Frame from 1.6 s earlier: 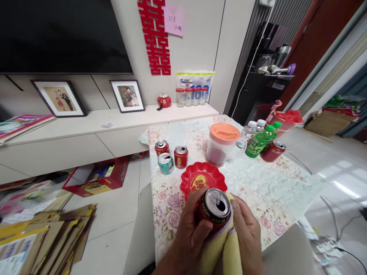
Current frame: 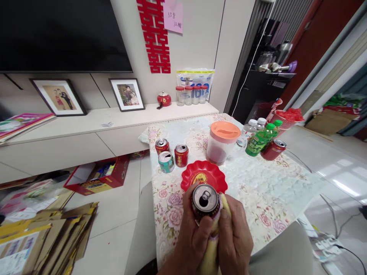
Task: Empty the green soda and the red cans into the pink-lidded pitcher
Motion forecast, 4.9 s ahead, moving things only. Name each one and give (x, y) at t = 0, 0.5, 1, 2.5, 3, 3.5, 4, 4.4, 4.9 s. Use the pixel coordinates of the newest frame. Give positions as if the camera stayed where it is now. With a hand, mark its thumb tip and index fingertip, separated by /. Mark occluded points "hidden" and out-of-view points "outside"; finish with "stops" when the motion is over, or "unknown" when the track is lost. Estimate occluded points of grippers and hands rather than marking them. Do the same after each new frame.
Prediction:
dark red can: (205, 204) (212, 212) (210, 212) (203, 205) (207, 209) (210, 215) (214, 210) (219, 219) (207, 210)
yellow cloth: (214, 243) (230, 245) (228, 245) (213, 247) (222, 244) (226, 247) (228, 242) (239, 244) (220, 253)
left hand: (206, 213)/(200, 187) (219, 226)/(212, 191) (210, 226)/(207, 190) (203, 212)/(197, 189) (224, 226)/(212, 197) (227, 237)/(206, 191) (215, 223)/(209, 191) (227, 241)/(216, 197) (220, 226)/(201, 196)
right hand: (224, 210)/(218, 198) (223, 191)/(214, 196) (226, 196)/(218, 198) (216, 203)/(209, 203) (228, 207)/(220, 199) (216, 196)/(213, 201) (233, 200)/(228, 199) (228, 192)/(220, 195) (215, 203)/(210, 204)

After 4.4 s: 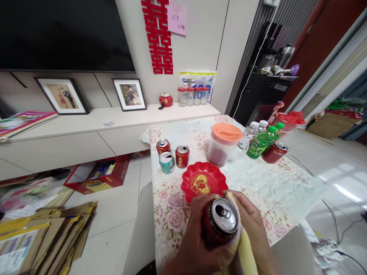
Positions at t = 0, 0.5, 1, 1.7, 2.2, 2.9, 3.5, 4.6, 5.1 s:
dark red can: (220, 222) (208, 213) (220, 223) (210, 208) (220, 225) (210, 213) (215, 217) (218, 224) (209, 214)
yellow cloth: (241, 248) (221, 257) (241, 248) (222, 245) (241, 250) (227, 247) (227, 253) (238, 254) (227, 247)
left hand: (228, 245)/(217, 200) (221, 229)/(202, 198) (235, 264)/(220, 201) (205, 217)/(200, 191) (232, 247)/(220, 202) (216, 226)/(205, 192) (222, 236)/(205, 198) (233, 246)/(213, 202) (216, 232)/(207, 200)
right hand: (229, 195)/(221, 197) (216, 205)/(211, 206) (235, 201)/(227, 201) (225, 207)/(219, 201) (236, 204)/(228, 201) (232, 206)/(224, 202) (220, 204)/(215, 203) (223, 199)/(216, 200) (231, 207)/(224, 206)

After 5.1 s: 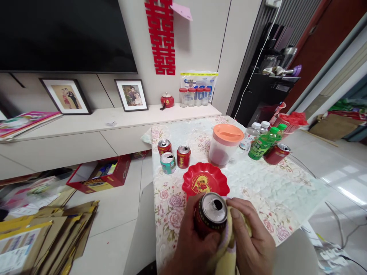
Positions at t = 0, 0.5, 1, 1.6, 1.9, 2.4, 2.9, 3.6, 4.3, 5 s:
dark red can: (210, 215) (214, 220) (214, 218) (213, 219) (212, 212) (214, 218) (212, 217) (216, 220) (214, 213) (218, 226)
yellow cloth: (228, 248) (232, 255) (232, 247) (228, 254) (223, 252) (233, 247) (227, 256) (236, 252) (226, 252) (240, 255)
left hand: (217, 233)/(208, 201) (225, 237)/(211, 202) (219, 240)/(211, 202) (224, 237)/(210, 204) (211, 227)/(201, 194) (224, 243)/(212, 199) (223, 234)/(207, 198) (220, 237)/(214, 199) (211, 226)/(205, 193) (231, 256)/(216, 203)
right hand: (233, 208)/(225, 207) (219, 201)/(215, 202) (235, 206)/(226, 205) (219, 204)/(214, 204) (224, 202)/(218, 203) (235, 206)/(226, 204) (217, 205)/(213, 208) (231, 195)/(225, 197) (235, 207)/(228, 207) (223, 198)/(218, 202)

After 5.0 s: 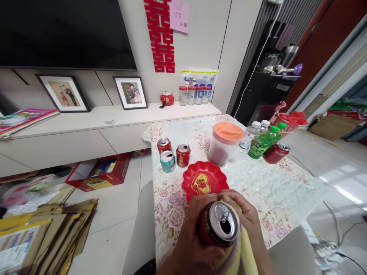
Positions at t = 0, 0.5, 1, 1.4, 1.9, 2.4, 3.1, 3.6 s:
dark red can: (218, 225) (211, 210) (216, 220) (213, 220) (210, 212) (216, 223) (217, 221) (213, 219)
yellow cloth: (240, 254) (223, 250) (235, 250) (228, 256) (224, 252) (237, 253) (234, 252) (231, 257)
left hand: (231, 255)/(216, 201) (204, 218)/(202, 190) (229, 250)/(215, 198) (221, 241)/(208, 198) (212, 225)/(205, 194) (231, 254)/(213, 203) (217, 241)/(214, 194) (223, 240)/(209, 198)
right hand: (223, 196)/(217, 201) (224, 203)/(219, 205) (236, 200)/(232, 197) (217, 202)/(213, 200) (230, 208)/(226, 204) (221, 192)/(217, 192) (235, 201)/(231, 199) (217, 202)/(214, 199)

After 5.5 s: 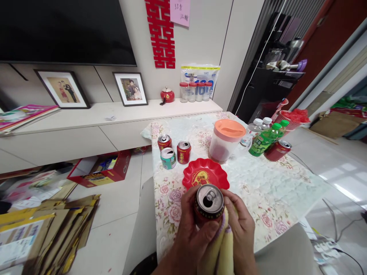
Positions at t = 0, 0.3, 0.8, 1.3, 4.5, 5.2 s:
dark red can: (209, 205) (206, 202) (209, 208) (190, 197) (271, 154) (271, 154)
yellow cloth: (220, 248) (215, 245) (223, 246) hidden (189, 230) (189, 230)
left hand: (212, 220)/(198, 190) (214, 216)/(198, 186) (216, 231)/(201, 192) (202, 212)/(178, 180) (215, 207)/(223, 194) (185, 152)/(184, 138)

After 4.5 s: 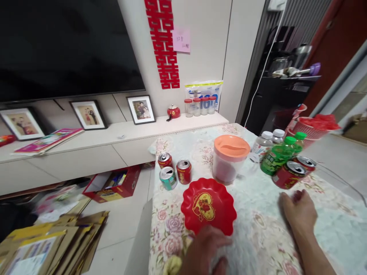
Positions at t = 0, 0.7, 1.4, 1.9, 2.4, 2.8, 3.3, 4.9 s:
red can with gold print: (184, 171) (186, 171) (202, 192) (203, 193) (204, 192) (205, 192) (207, 192) (208, 193)
pink-lidded pitcher: (229, 159) (229, 159) (229, 159) (229, 159) (230, 158) (240, 164) (237, 199) hidden
left hand: (216, 248)/(226, 231) (186, 171)/(185, 156) (205, 200)/(204, 168) (207, 202)/(202, 177) (208, 203)/(203, 181) (209, 202)/(204, 181) (210, 203)/(204, 180) (212, 205)/(206, 181)
right hand: (283, 191)/(292, 190) (287, 199)/(294, 194) unknown

